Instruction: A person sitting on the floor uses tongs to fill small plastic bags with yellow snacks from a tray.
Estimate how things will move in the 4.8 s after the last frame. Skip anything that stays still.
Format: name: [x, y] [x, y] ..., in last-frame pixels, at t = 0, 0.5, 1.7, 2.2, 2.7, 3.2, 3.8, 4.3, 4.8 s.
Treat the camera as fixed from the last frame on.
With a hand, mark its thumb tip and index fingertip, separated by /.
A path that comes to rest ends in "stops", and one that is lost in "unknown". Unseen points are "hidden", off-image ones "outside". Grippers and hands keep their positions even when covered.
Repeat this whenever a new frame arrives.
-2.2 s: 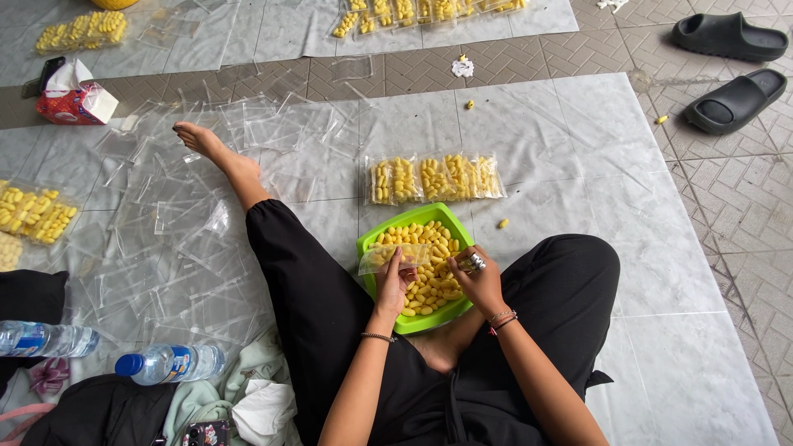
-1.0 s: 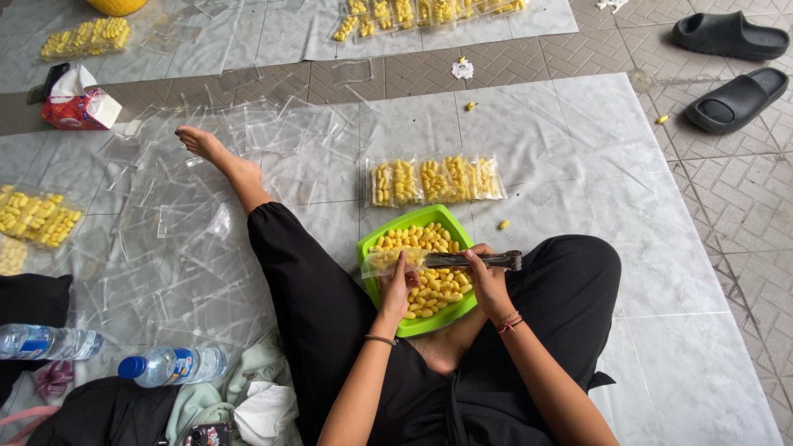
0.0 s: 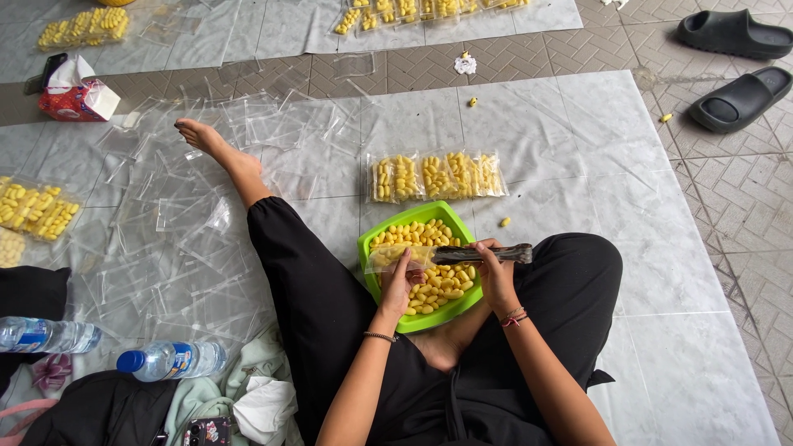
right hand: [478, 241]/[475, 246] [475, 242]/[477, 249] [455, 251]/[456, 260] [470, 244]/[473, 243] [469, 232]/[478, 231] [464, 243]/[472, 251] [494, 239]/[490, 249] [477, 231]/[475, 245] [470, 237]/[469, 248]

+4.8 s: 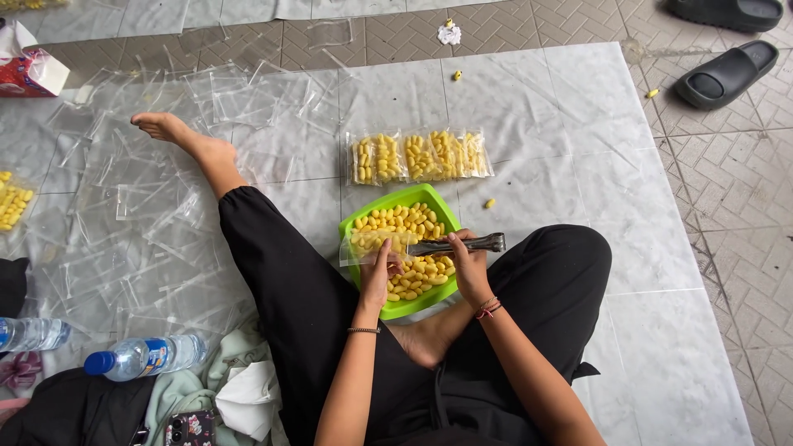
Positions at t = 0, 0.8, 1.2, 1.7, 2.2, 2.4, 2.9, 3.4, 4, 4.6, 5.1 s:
metal tongs: [455, 245] [445, 249] [474, 239] [461, 247] [455, 249] [449, 253] [471, 240] [445, 251] [471, 241] [454, 245] [453, 249]
left hand: [388, 240]/[394, 256] [401, 244]/[397, 241] [380, 236]/[385, 240] [383, 238]/[390, 242] [385, 238]/[392, 243] [387, 237]/[393, 242] [386, 235]/[393, 241] [390, 238]/[398, 247] [393, 238]/[400, 245] [399, 238]/[403, 251] [382, 233]/[389, 244]
right hand: [448, 231]/[447, 241] [437, 238]/[438, 243] [470, 227]/[467, 231] [435, 243]/[442, 248] [434, 246]/[440, 249] [426, 252]/[436, 249] [466, 226]/[465, 236] [445, 237]/[446, 245] [472, 225]/[469, 235] [452, 234]/[451, 240] [434, 243]/[443, 246]

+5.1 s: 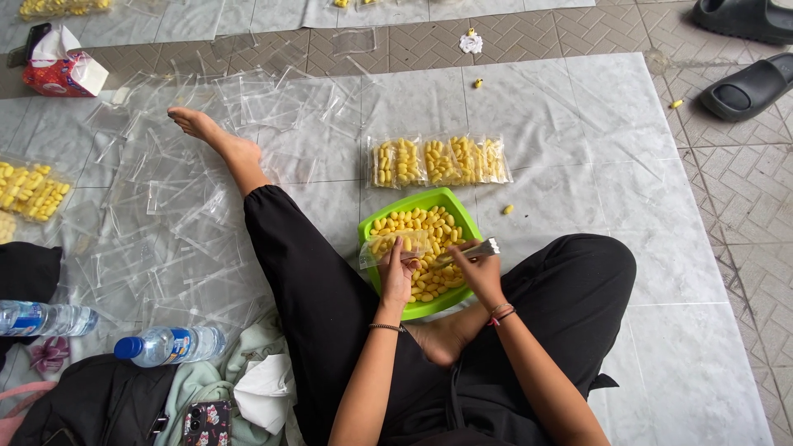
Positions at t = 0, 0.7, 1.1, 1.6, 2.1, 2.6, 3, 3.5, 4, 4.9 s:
metal tongs: [468, 253] [492, 244] [481, 246] [481, 246] [467, 250] [476, 250] [474, 253] [470, 253] [484, 245] [473, 249]
left hand: [399, 234]/[405, 245] [404, 237]/[409, 248] [406, 237]/[409, 251] [406, 237]/[410, 249] [411, 239]/[414, 246] [403, 233]/[407, 243] [400, 234]/[404, 244] [401, 236]/[406, 247] [415, 240]/[416, 249] [419, 242]/[418, 247]
right hand: [450, 246]/[458, 249] [495, 228]/[489, 237] [479, 230]/[476, 240] [477, 231]/[474, 239] [455, 244]/[455, 239] [461, 242]/[468, 245] [452, 249]/[459, 253] [456, 245]/[461, 253] [483, 230]/[479, 240] [469, 236]/[469, 246]

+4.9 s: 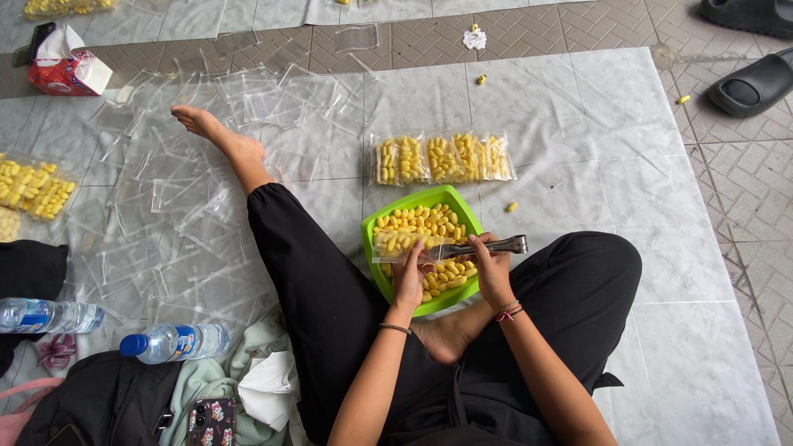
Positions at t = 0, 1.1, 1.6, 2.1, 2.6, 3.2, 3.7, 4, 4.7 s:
metal tongs: [476, 248] [474, 252] [490, 243] [473, 247] [494, 241] [486, 244] [469, 251] [480, 247] [483, 246]
right hand: [472, 235]/[472, 245] [452, 248]/[460, 251] [480, 232]/[481, 238] [469, 233]/[468, 242] [490, 228]/[487, 237] [481, 229]/[478, 239] [449, 248]/[458, 249] [466, 236]/[469, 246] [470, 234]/[471, 245]

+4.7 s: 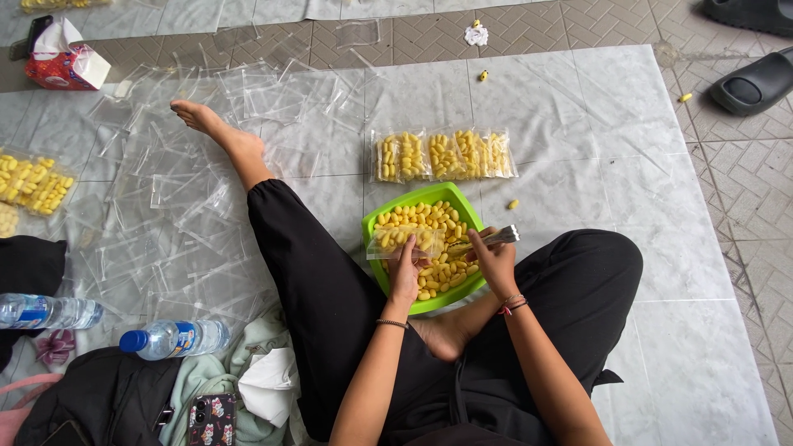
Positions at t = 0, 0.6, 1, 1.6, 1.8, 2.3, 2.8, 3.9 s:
small clear plastic snack bag: [405, 242] [403, 242] [410, 242] [408, 238] [412, 236] [407, 235] [409, 232] [464, 252]
left hand: [414, 233]/[415, 244] [413, 232]/[415, 243] [422, 235]/[423, 242] [416, 237]/[418, 243] [419, 237]/[422, 241] [413, 236]/[410, 240] [410, 232]/[408, 239] [466, 280]/[458, 268]
right hand: [470, 231]/[471, 241] [470, 230]/[472, 240] [482, 223]/[478, 234] [487, 222]/[491, 221] [453, 238]/[472, 221] [480, 225]/[501, 219] [450, 239]/[470, 214] [482, 225]/[480, 227]

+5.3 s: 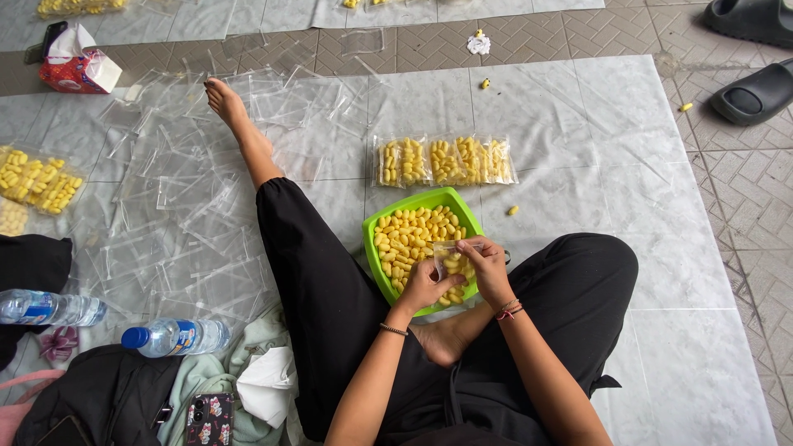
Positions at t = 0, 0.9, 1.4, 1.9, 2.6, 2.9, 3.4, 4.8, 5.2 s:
small clear plastic snack bag: [455, 266] [459, 261] [458, 264] [454, 262] [452, 266] [448, 273] [440, 280] stops
left hand: [465, 279]/[456, 280] [472, 301]/[456, 286] [470, 296]/[449, 290] [469, 282]/[461, 263] [460, 259]/[447, 278] [456, 256]/[446, 246] [432, 247]/[440, 252] [429, 245]/[428, 255] [427, 244]/[428, 252]
right hand: [457, 242]/[457, 245] [469, 232]/[469, 240] [465, 232]/[464, 238] [460, 236]/[460, 239] [460, 237]/[460, 242] [453, 241]/[454, 247] [441, 247]/[440, 249] [448, 247]/[455, 253] [449, 247]/[455, 253]

